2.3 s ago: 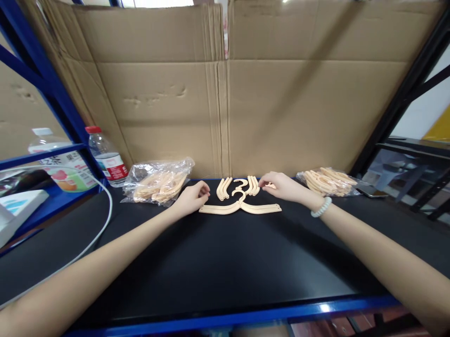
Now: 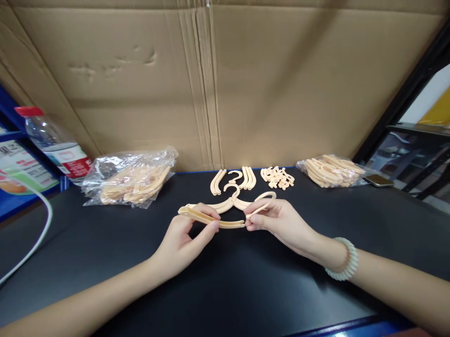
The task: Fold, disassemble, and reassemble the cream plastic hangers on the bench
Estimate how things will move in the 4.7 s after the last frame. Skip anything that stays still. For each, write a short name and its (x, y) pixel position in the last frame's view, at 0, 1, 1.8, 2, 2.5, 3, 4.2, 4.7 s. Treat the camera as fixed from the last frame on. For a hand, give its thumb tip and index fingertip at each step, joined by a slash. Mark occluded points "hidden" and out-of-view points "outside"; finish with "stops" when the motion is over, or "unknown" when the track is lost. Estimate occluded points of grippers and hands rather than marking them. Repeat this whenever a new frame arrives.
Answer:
cream plastic hanger arm: (210, 221) (218, 232) (218, 230) (219, 230) (218, 231) (217, 233) (200, 220) (201, 216)
cream plastic hanger hook: (262, 203) (249, 202) (251, 203) (250, 202) (250, 203) (255, 206) (220, 208) (232, 199)
left hand: (215, 221)/(217, 228) (222, 234)/(228, 235) (222, 231)/(226, 233) (222, 232)/(226, 232) (224, 232)/(228, 234) (225, 233)/(228, 239) (238, 229)/(236, 231) (238, 227)/(238, 227)
right hand: (250, 219)/(247, 213) (244, 221)/(246, 225) (245, 220)/(249, 226) (245, 220)/(250, 226) (243, 221)/(248, 225) (242, 222)/(248, 224) (252, 197)/(248, 195) (265, 190)/(247, 187)

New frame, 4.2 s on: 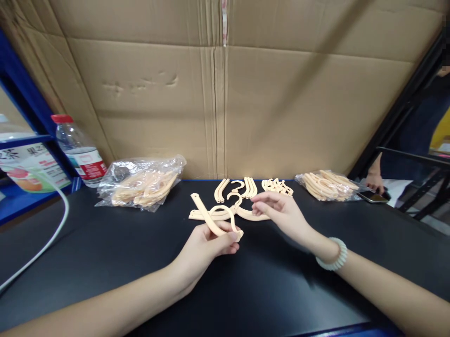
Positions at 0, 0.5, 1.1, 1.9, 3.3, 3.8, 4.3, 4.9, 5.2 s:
cream plastic hanger arm: (210, 222) (211, 218) (210, 217) (210, 220) (211, 219) (207, 211) (205, 213) (214, 226) (214, 223)
cream plastic hanger hook: (229, 212) (238, 204) (239, 207) (235, 212) (233, 209) (235, 195) (243, 213) (242, 202) (240, 198)
cream plastic hanger arm: (255, 187) (256, 187) (268, 185) (249, 194) (245, 207) (264, 212) (263, 220) (264, 226) (262, 222)
left hand: (243, 232)/(241, 235) (243, 230)/(243, 231) (243, 233)/(240, 230) (243, 236)/(236, 233) (241, 236)/(233, 233) (222, 217)/(218, 211) (206, 216)/(205, 208) (206, 224)/(208, 226) (206, 222)/(206, 226)
right hand: (255, 204)/(252, 202) (266, 199)/(249, 195) (268, 185)/(262, 187) (253, 221)/(251, 195) (238, 237)/(240, 232) (257, 217)/(260, 212) (273, 220)/(275, 215) (273, 225)/(277, 221) (271, 221)/(277, 219)

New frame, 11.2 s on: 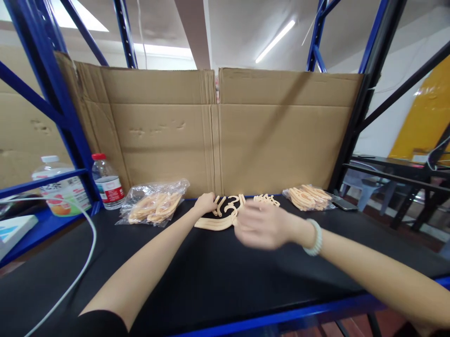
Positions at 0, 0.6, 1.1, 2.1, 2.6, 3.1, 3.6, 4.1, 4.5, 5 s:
cream plastic hanger arm: (216, 204) (214, 202) (212, 205) (215, 230) (215, 230) (216, 234) (217, 240) (217, 240) (217, 240) (218, 236)
cream plastic hanger hook: (234, 198) (232, 197) (235, 191) (243, 218) stops
left hand: (217, 203)/(215, 199) (216, 202)/(213, 198) (216, 204)/(215, 200) (224, 231)/(214, 233) (223, 232)/(216, 232) (223, 235)/(218, 236) (224, 240)/(221, 242) (225, 240)/(220, 242) (226, 241)/(220, 245) (228, 236)/(219, 238)
right hand: (242, 214)/(238, 209) (230, 202)/(229, 199) (236, 191)/(235, 193) (240, 227)/(241, 210) (239, 232)/(241, 232) (240, 229)/(240, 232) (238, 226)/(244, 233) (238, 229)/(244, 233) stops

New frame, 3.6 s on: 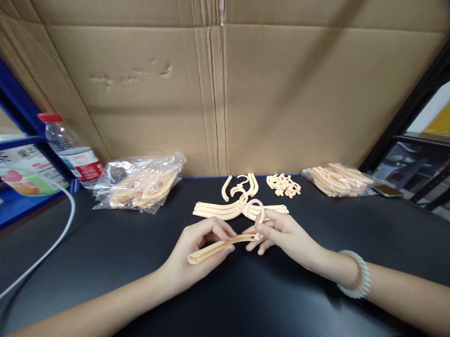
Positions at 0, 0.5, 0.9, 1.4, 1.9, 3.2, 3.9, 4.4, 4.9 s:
cream plastic hanger arm: (221, 245) (222, 243) (222, 244) (223, 238) (225, 240) (221, 226) (215, 221) stops
cream plastic hanger hook: (260, 210) (262, 213) (263, 215) (261, 214) (255, 221) (258, 216) (242, 208) stops
cream plastic hanger arm: (256, 184) (256, 184) (256, 184) (256, 184) (256, 184) (256, 184) (256, 186) (263, 175) (266, 208)
left hand: (233, 246)/(228, 248) (234, 244)/(227, 248) (235, 245)/(227, 252) (239, 241)/(225, 241) (241, 244)/(230, 244) (247, 242)/(236, 231) (243, 240)/(232, 235) (241, 238)/(231, 233) (240, 236)/(233, 231)
right hand: (253, 224)/(260, 231) (254, 228)/(261, 231) (252, 229)/(262, 232) (252, 231)/(262, 235) (254, 236)/(260, 240) (246, 237)/(251, 234) (261, 191)/(255, 193) (268, 176)/(262, 177) (276, 200)/(264, 201)

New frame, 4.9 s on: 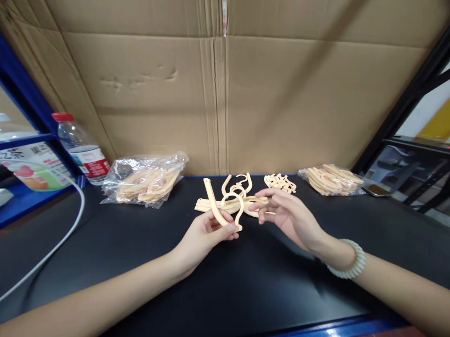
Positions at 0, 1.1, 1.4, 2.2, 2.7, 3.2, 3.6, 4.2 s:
cream plastic hanger arm: (217, 213) (219, 217) (219, 216) (207, 213) (215, 221) (218, 220) (220, 216) (221, 213)
cream plastic hanger hook: (239, 199) (235, 222) (237, 216) (227, 199) (254, 215) (243, 198) (243, 194) (243, 192)
cream plastic hanger arm: (262, 201) (252, 208) (250, 209) (263, 217) (267, 226) (264, 222) (265, 216) (259, 214)
left hand: (239, 226)/(233, 223) (245, 237)/(241, 233) (245, 237)/(236, 232) (233, 224)/(227, 223) (210, 211)/(205, 207) (207, 217)/(205, 222) (208, 215)/(209, 219) (210, 214)/(214, 217)
right hand: (270, 195)/(260, 196) (245, 231)/(242, 229) (243, 235)/(244, 233) (257, 219)/(261, 218) (279, 224)/(279, 222) (277, 222)/(284, 220) (280, 214)/(280, 211) (263, 216)/(251, 203)

